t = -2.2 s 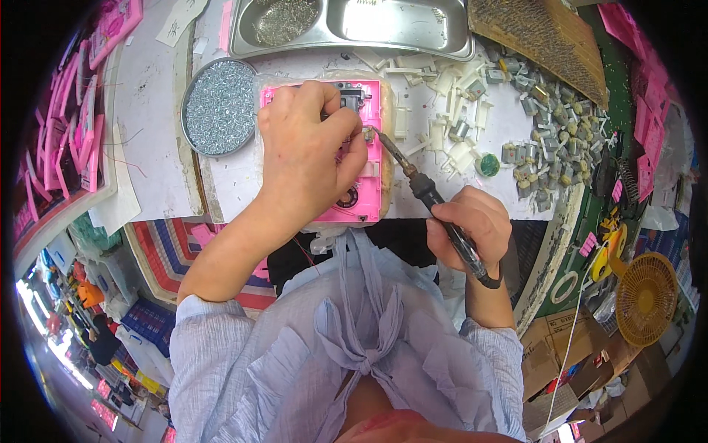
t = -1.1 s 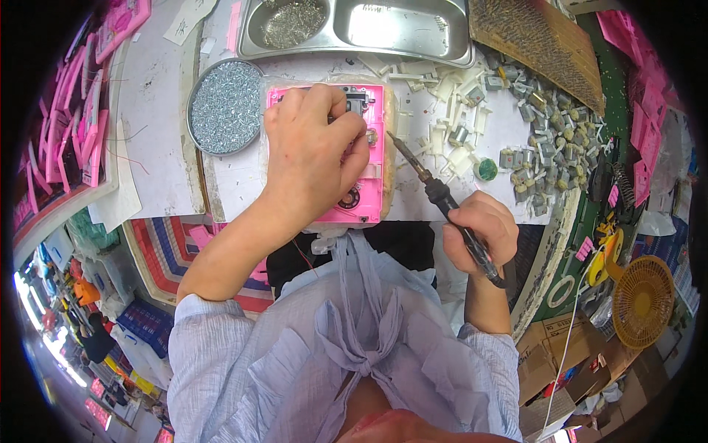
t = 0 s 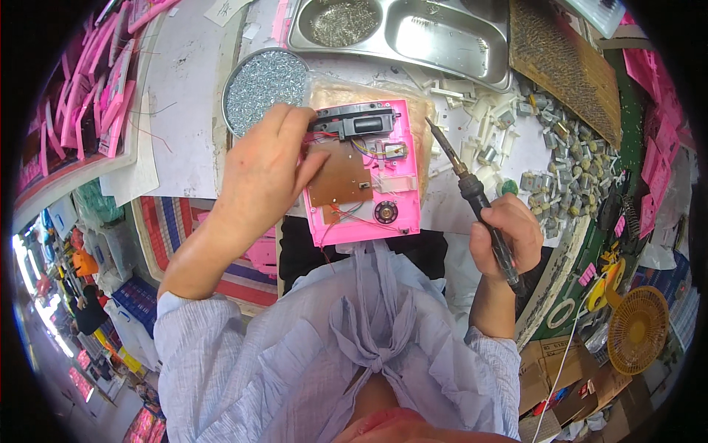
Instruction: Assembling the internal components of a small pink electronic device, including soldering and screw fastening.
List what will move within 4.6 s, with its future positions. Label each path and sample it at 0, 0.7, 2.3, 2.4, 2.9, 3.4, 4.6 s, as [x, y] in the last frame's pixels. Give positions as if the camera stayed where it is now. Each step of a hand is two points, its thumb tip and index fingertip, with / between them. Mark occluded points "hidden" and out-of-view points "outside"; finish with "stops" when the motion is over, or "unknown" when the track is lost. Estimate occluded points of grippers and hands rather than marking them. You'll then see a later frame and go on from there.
black soldering iron: [478, 203] [458, 176] [399, 81] [404, 79] [398, 81] [394, 96] [433, 198]
pink device housing with electronics: [361, 174] [369, 165] [364, 160] stops
left hand: [315, 147]/[313, 120] [335, 137]/[327, 131] [356, 125]/[361, 107] [358, 123]/[363, 111] [359, 123]/[359, 113] [356, 123]/[352, 116] [355, 128]/[350, 124]
right hand: [470, 219]/[488, 208] [443, 197]/[464, 178] [368, 118]/[378, 72] [372, 119]/[387, 67] [372, 115]/[379, 69] [378, 135]/[375, 99] [423, 204]/[429, 189]

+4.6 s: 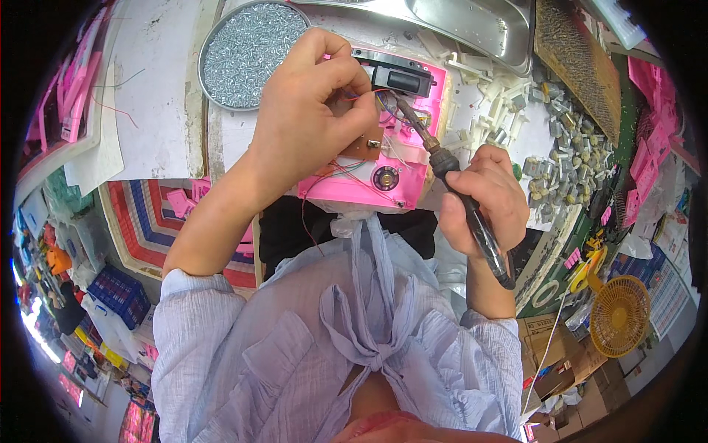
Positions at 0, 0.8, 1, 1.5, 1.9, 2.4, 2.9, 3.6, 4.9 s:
black soldering iron: [456, 183] [451, 185] [450, 183] [450, 183] [454, 185] [456, 186] [453, 184] [450, 179] [468, 191]

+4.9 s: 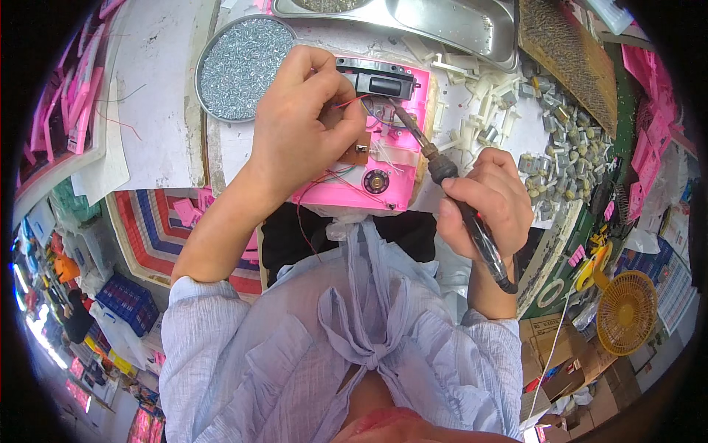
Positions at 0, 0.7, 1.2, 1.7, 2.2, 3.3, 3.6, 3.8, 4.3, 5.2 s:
black soldering iron: [455, 189] [461, 141] [496, 193] [461, 223] [459, 220] [464, 225] [463, 223] [464, 221] [585, 256] hidden
left hand: [350, 102]/[347, 92] [379, 145]/[379, 137] [370, 161]/[376, 152] [364, 165]/[373, 156] [365, 165]/[373, 156] [360, 171]/[367, 161] [358, 173]/[367, 160] [357, 173]/[365, 161] [353, 168]/[355, 159] [342, 180]/[364, 161]
right hand: [442, 189]/[450, 181] [419, 157]/[444, 124] [470, 201]/[485, 174] [449, 229]/[449, 210] [447, 226]/[446, 206] [450, 229]/[450, 209] [447, 226]/[446, 206] [448, 226]/[448, 204] [592, 267]/[595, 250] [570, 210]/[570, 193]

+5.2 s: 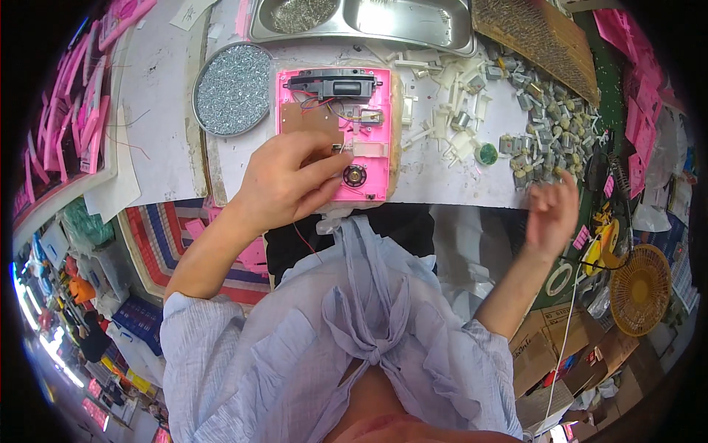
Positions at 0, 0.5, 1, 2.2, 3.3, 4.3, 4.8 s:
pink back cover: hidden hidden hidden hidden hidden [352, 131] [332, 132]
left hand: [327, 178]/[343, 157] [352, 144]/[359, 121] [356, 138]/[368, 117] [367, 107]/[369, 94] [354, 124]/[358, 106] [331, 164]/[297, 89] [306, 162]/[276, 102]
right hand: [562, 187]/[560, 170] [376, 119]/[398, 120] [386, 118]/[403, 121] [592, 63]/[596, 69] unknown

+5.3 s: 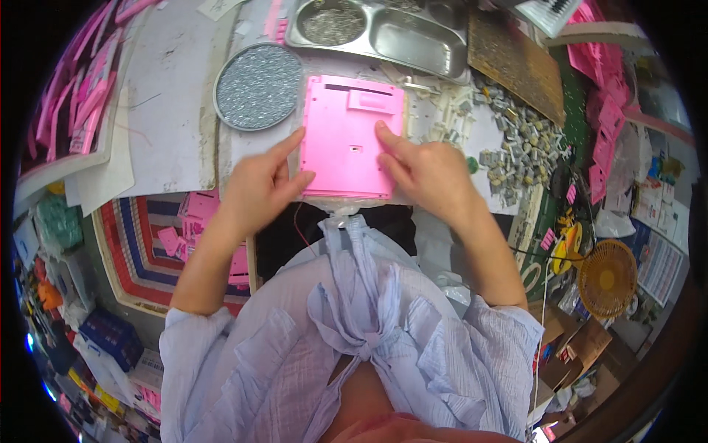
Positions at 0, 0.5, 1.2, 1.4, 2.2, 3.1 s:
left hand: [303, 171]/[298, 133] [255, 87]/[250, 86] [307, 102]/[303, 104] [309, 106]/[305, 105] [365, 124]/[359, 126] [378, 84]/[375, 77]
right hand: [382, 159]/[377, 131] [285, 67]/[290, 61] [314, 31]/[321, 26] [356, 43]/[361, 39] [420, 108]/[424, 104] [449, 127]/[455, 124]

